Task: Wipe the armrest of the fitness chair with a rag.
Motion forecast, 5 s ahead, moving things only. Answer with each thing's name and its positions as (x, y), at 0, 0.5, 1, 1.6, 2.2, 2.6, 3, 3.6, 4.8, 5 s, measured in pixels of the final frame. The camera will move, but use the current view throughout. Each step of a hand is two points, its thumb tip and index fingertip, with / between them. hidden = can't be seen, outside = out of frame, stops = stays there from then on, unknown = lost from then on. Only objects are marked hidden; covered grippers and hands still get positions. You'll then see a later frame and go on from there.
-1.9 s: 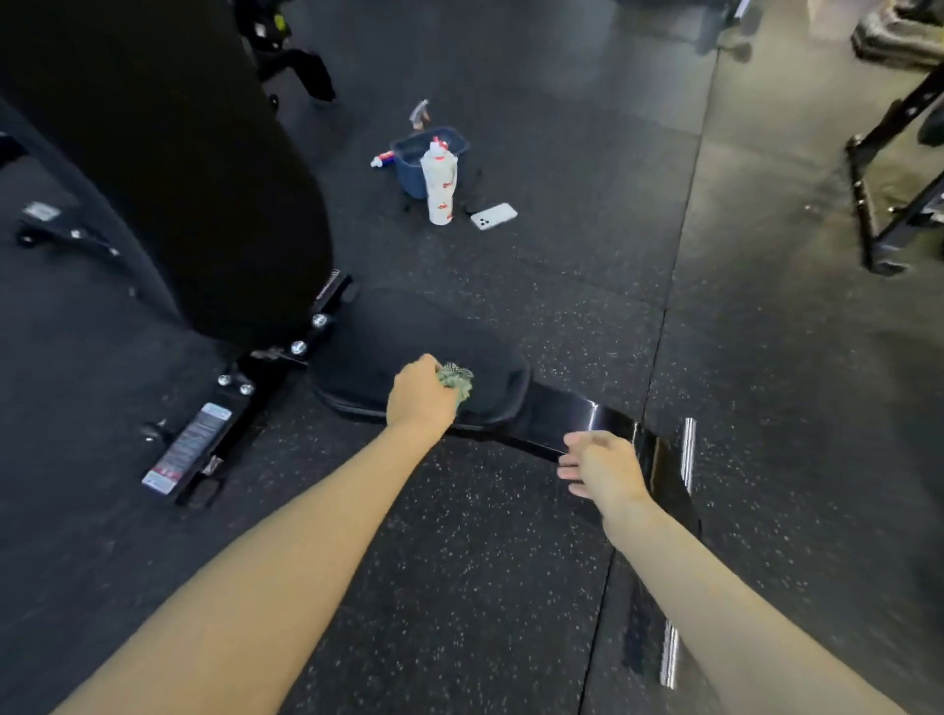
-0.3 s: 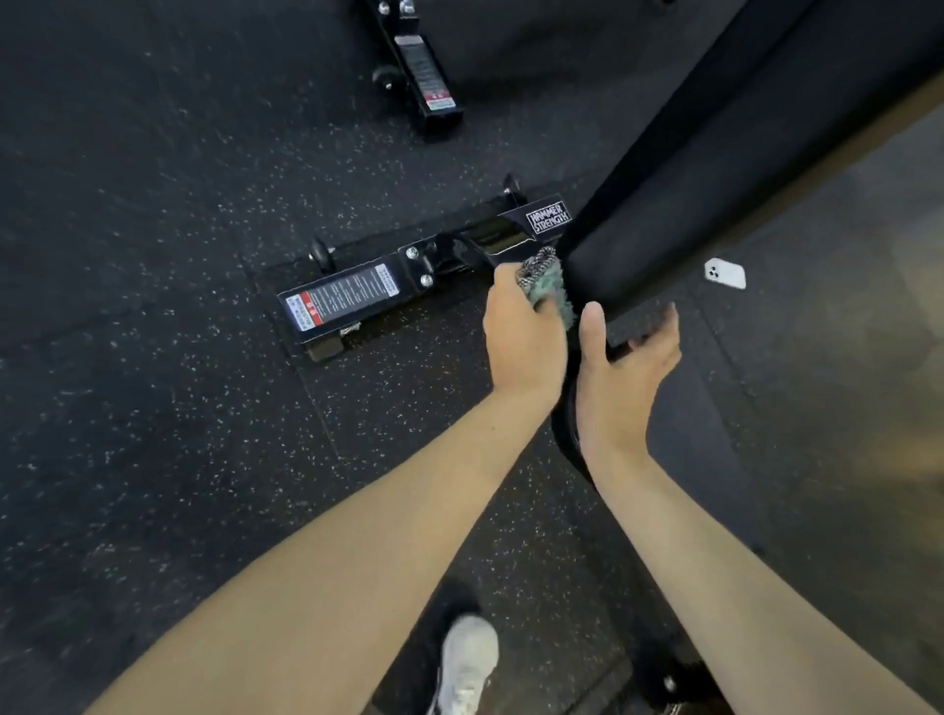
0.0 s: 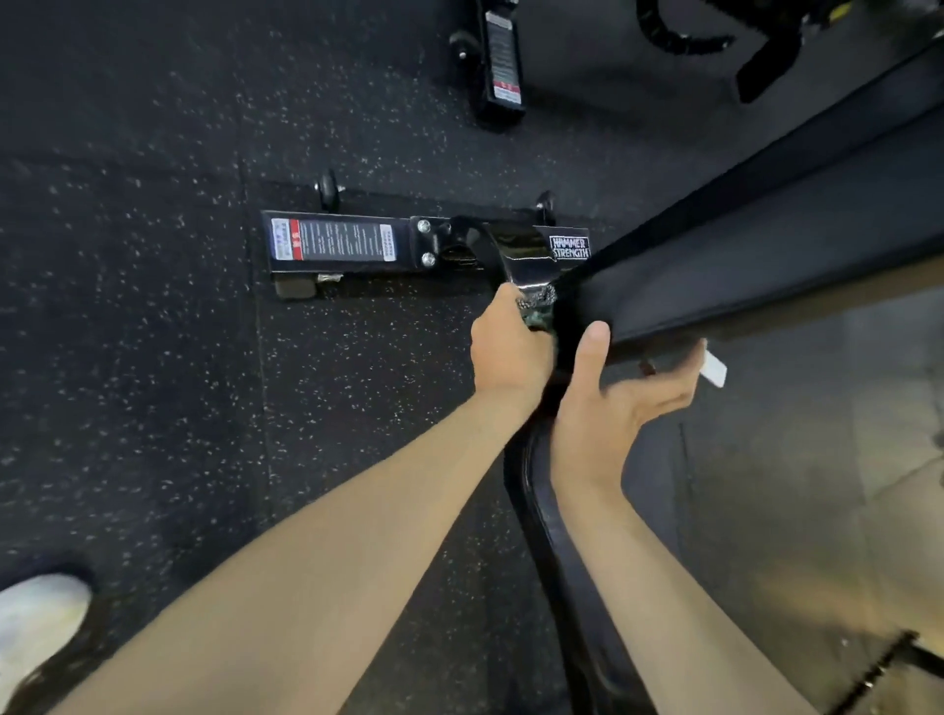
green and gray cleaning rag: (537, 304) (540, 315) (531, 325) (534, 311) (772, 195) (744, 275) outside outside hidden hidden
left hand: (524, 329)/(534, 315) (533, 341)/(546, 329) (518, 349)/(531, 343) (539, 318)/(551, 303) (767, 215)/(798, 190) (726, 259)/(728, 264) outside outside unknown
right hand: (588, 330)/(690, 347) (584, 332)/(686, 337) (623, 348)/(681, 324) (698, 363)/(711, 340) (836, 363)/(834, 315) (932, 384)/(941, 320) outside outside outside outside

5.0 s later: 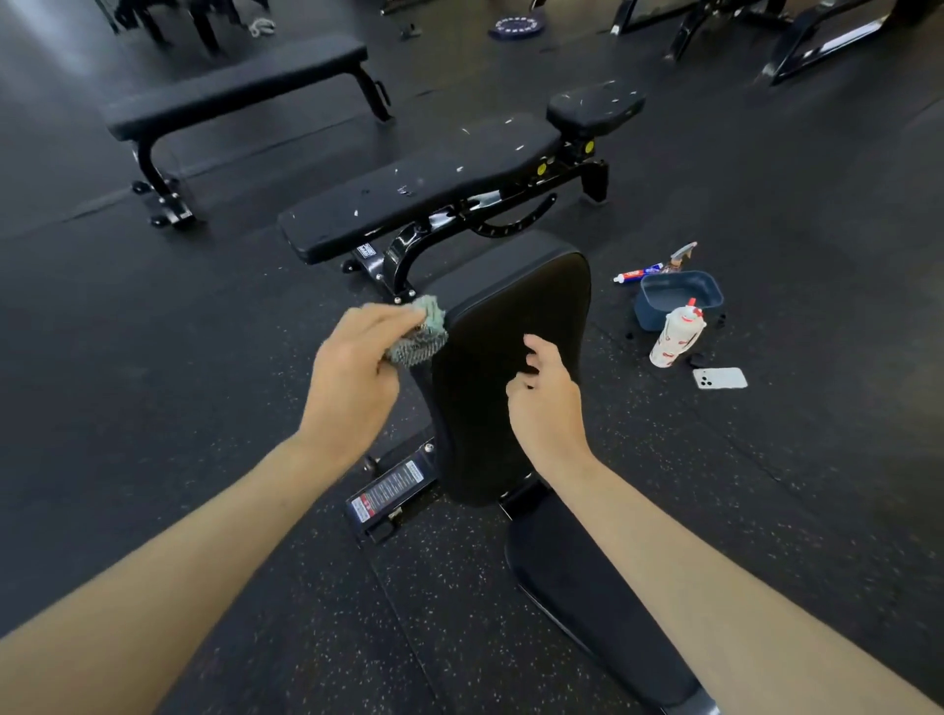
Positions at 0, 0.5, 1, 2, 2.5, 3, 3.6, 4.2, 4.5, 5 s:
green and gray cleaning rag: (419, 333) (529, 283) (527, 283) (448, 390) (474, 441) (471, 490) (533, 381) (532, 368) (481, 407) (513, 358)
left hand: (364, 365)/(407, 313) (488, 290)/(529, 269) (500, 304)/(525, 281) (432, 398)/(453, 392) (455, 456)/(469, 455) (457, 509)/(469, 493) (523, 425)/(534, 411) (538, 408)/(540, 401) (474, 457)/(480, 446) (515, 396)/(516, 389)
right hand: (515, 380)/(528, 329) (521, 361)/(542, 299) (503, 386)/(522, 327) (486, 443)/(488, 400) (500, 490)/(501, 455) (494, 494)/(501, 444) (561, 483)/(558, 454) (538, 478)/(532, 445) (511, 469)/(517, 430) (520, 490)/(520, 451)

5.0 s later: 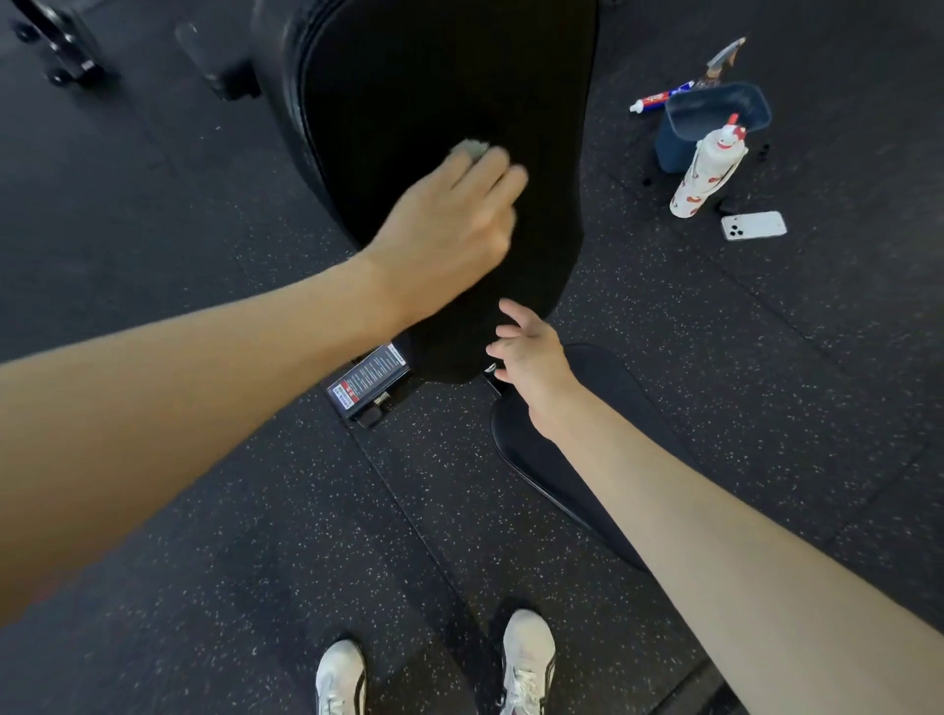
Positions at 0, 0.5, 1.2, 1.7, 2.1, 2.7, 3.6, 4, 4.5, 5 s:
green and gray cleaning rag: (470, 149) (453, 304) (540, 362) (600, 402) (702, 619) outside outside (712, 622) (620, 474) (585, 345)
left hand: (477, 211)/(481, 205) (454, 347)/(458, 341) (442, 389)/(451, 377) (613, 393)/(615, 396) (703, 605)/(705, 603) outside outside/(821, 686) (740, 638)/(713, 610) (621, 490)/(604, 472) (563, 362)/(566, 337)
right hand: (499, 355)/(500, 307) (501, 405)/(490, 372) (550, 380)/(538, 358) (615, 419)/(605, 413) (719, 633)/(720, 617) outside (868, 702)/(838, 627) (720, 605)/(701, 568) (712, 489)/(715, 471) (663, 456)/(674, 448)

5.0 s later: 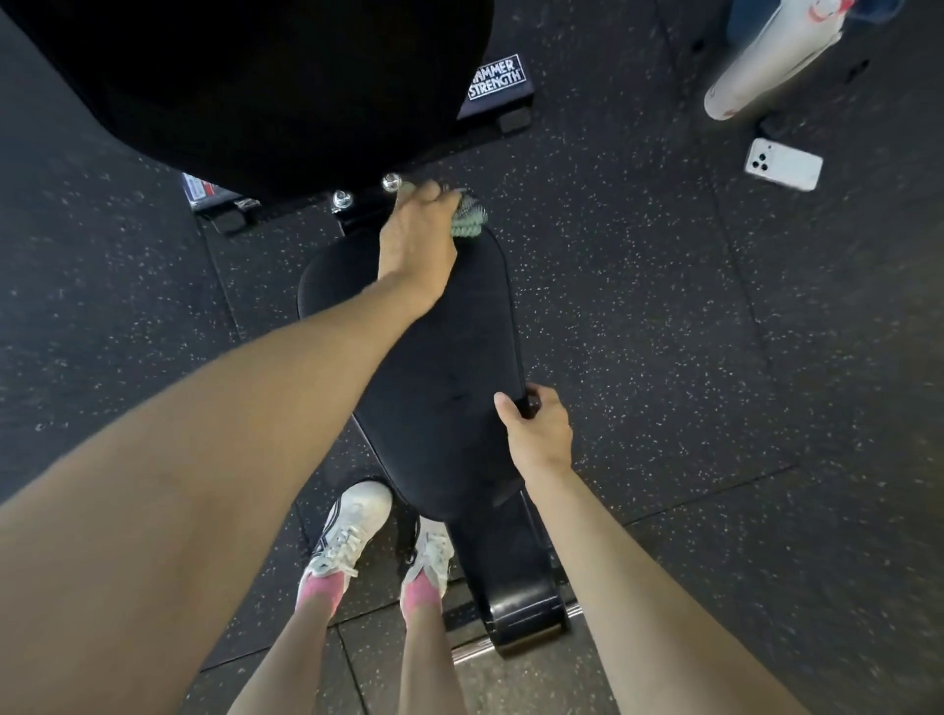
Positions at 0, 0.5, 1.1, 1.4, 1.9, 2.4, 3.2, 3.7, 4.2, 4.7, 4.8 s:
green and gray cleaning rag: (465, 215) (514, 337) (536, 492) (515, 477) (446, 262) (425, 276) (495, 477) (412, 373) (343, 245) (355, 347) (373, 382)
left hand: (424, 227)/(445, 194) (476, 371)/(512, 327) (506, 520)/(540, 504) (488, 469)/(517, 471) (400, 262)/(444, 234) (381, 303)/(417, 268) (461, 522)/(490, 511) (361, 384)/(410, 358) (294, 248)/(327, 206) (329, 394)/(346, 339) (346, 428)/(366, 374)
right hand: (497, 391)/(521, 386) (550, 418)/(543, 407) (552, 453)/(541, 445) (544, 446)/(536, 438) (521, 378)/(541, 380) (520, 388)/(532, 380) (525, 463)/(536, 439) (478, 443)/(534, 424) (470, 439)/(533, 423) (520, 489)/(539, 438) (526, 496)/(535, 440)

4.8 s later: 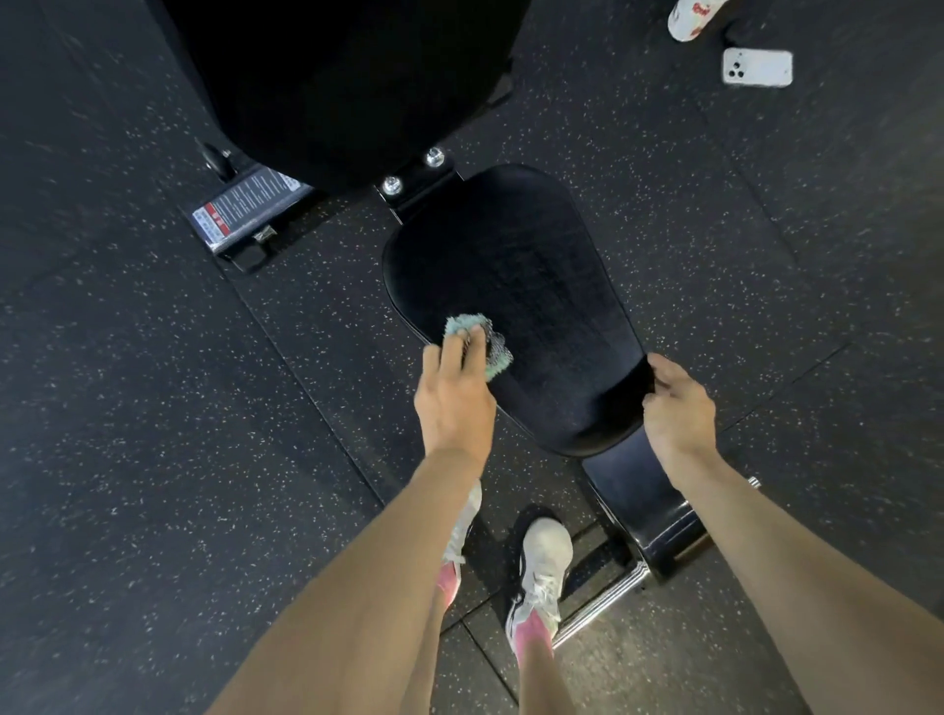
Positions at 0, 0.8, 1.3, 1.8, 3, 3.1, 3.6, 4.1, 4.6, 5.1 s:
green and gray cleaning rag: (479, 345) (655, 484) (650, 396) (540, 445) (559, 133) (570, 121) (554, 116) (524, 76) outside hidden
left hand: (464, 398)/(472, 338) (619, 528)/(647, 473) (620, 411)/(663, 380) (512, 446)/(552, 439) (554, 92)/(528, 130) (558, 82)/(504, 119) (528, 110)/(494, 82) (508, 76)/(483, 1) unknown
right hand: (661, 408)/(647, 359) (693, 398)/(667, 381) (683, 416)/(645, 428) (629, 425)/(612, 448) (587, 177)/(556, 61) (594, 171)/(569, 59) (586, 190)/(574, 116) (539, 47)/(535, 94) outside unknown

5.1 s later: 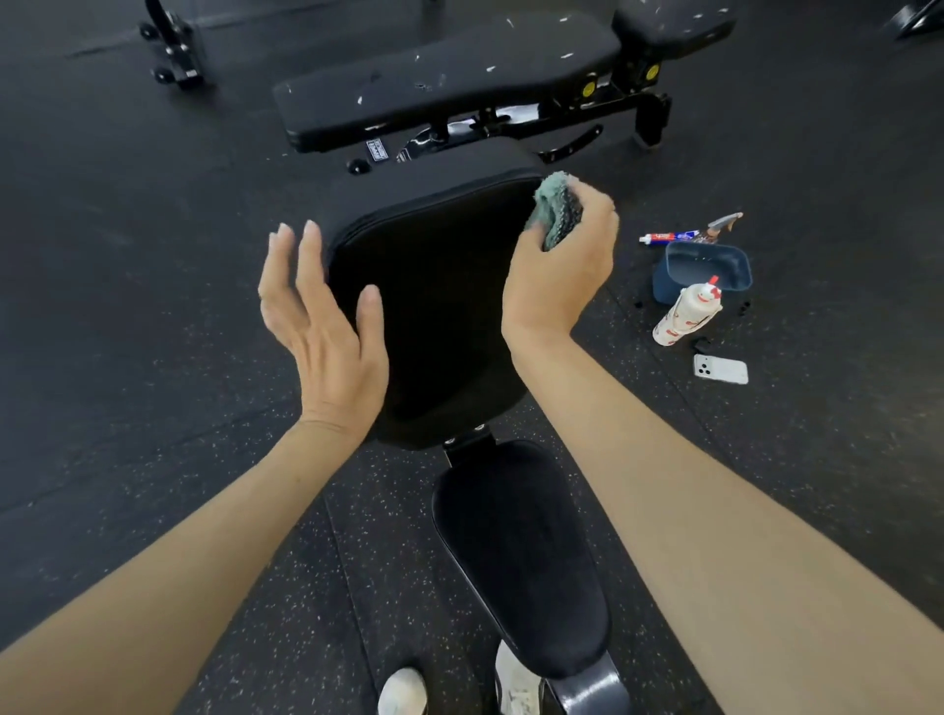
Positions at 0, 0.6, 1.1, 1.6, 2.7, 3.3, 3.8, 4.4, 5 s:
green and gray cleaning rag: (555, 209) (329, 278) (529, 206) (534, 248) (523, 275) (500, 308) (367, 359) (506, 334) (543, 334)
left hand: (361, 285)/(309, 228) (271, 306)/(277, 255) (330, 308)/(315, 249) (332, 327)/(312, 258) (350, 361)/(324, 312) (344, 390)/(332, 342) (342, 403)/(338, 359) (365, 408)/(358, 363) (368, 421)/(367, 370)
right hand: (547, 226)/(574, 187) (320, 315)/(316, 277) (534, 241)/(531, 207) (543, 274)/(546, 247) (533, 315)/(533, 272) (512, 327)/(510, 302) (371, 388)/(365, 357) (517, 357)/(507, 332) (552, 349)/(547, 336)

